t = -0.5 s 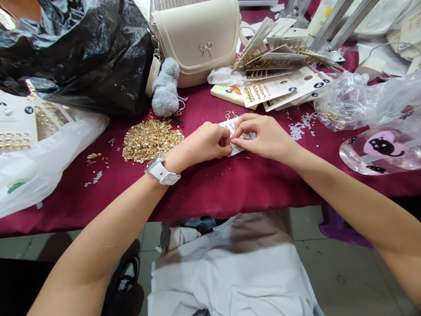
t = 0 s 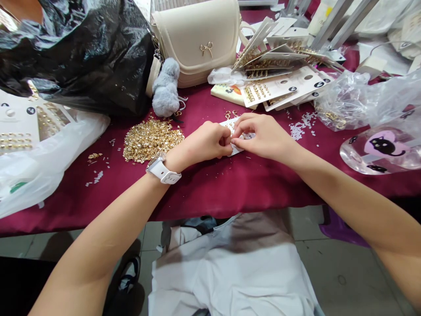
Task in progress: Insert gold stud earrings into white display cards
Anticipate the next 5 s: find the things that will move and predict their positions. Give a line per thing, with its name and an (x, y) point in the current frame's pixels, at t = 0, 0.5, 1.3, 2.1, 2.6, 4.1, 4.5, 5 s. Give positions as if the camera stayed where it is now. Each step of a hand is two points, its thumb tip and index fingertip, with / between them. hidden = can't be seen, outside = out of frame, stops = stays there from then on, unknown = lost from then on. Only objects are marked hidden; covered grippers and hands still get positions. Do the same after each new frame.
right hand: (235, 140)/(231, 144) (236, 140)/(232, 145) (233, 140)/(233, 144) (237, 138)/(234, 141) (234, 139)/(234, 142) (263, 123)/(258, 125) (263, 124)/(262, 127) (238, 142)/(237, 146)

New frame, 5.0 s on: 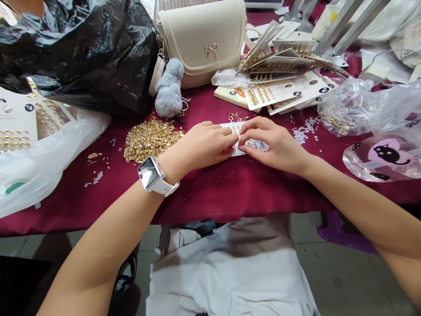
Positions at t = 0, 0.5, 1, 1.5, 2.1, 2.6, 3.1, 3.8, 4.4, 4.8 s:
left hand: (230, 148)/(226, 147) (231, 149)/(226, 150) (233, 149)/(229, 154) (234, 151)/(227, 159) (230, 153)/(227, 161) (230, 153)/(222, 163) (230, 152)/(226, 160) stops

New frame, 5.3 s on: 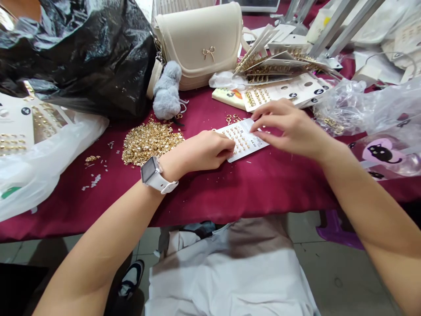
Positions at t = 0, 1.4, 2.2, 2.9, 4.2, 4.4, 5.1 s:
left hand: (227, 154)/(225, 160) (227, 139)/(220, 141) (228, 141)/(219, 144) (231, 141)/(225, 143) stops
right hand: (254, 132)/(251, 135) (297, 127)/(295, 128) (260, 121)/(261, 117) (234, 134)/(231, 136) (234, 137)/(235, 140) stops

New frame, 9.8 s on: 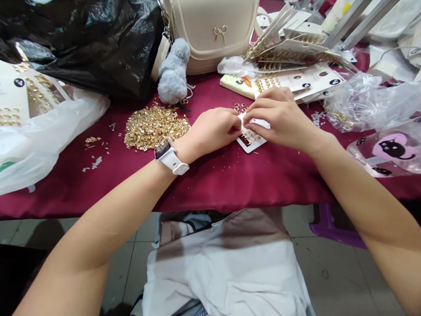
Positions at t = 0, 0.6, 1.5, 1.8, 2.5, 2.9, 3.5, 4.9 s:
right hand: (245, 125)/(241, 128) (245, 126)/(240, 129) (243, 127)/(242, 131) (264, 106)/(263, 110) (309, 124)/(303, 124) (307, 121)/(304, 123) (310, 116)/(308, 119) (243, 128)/(244, 132)

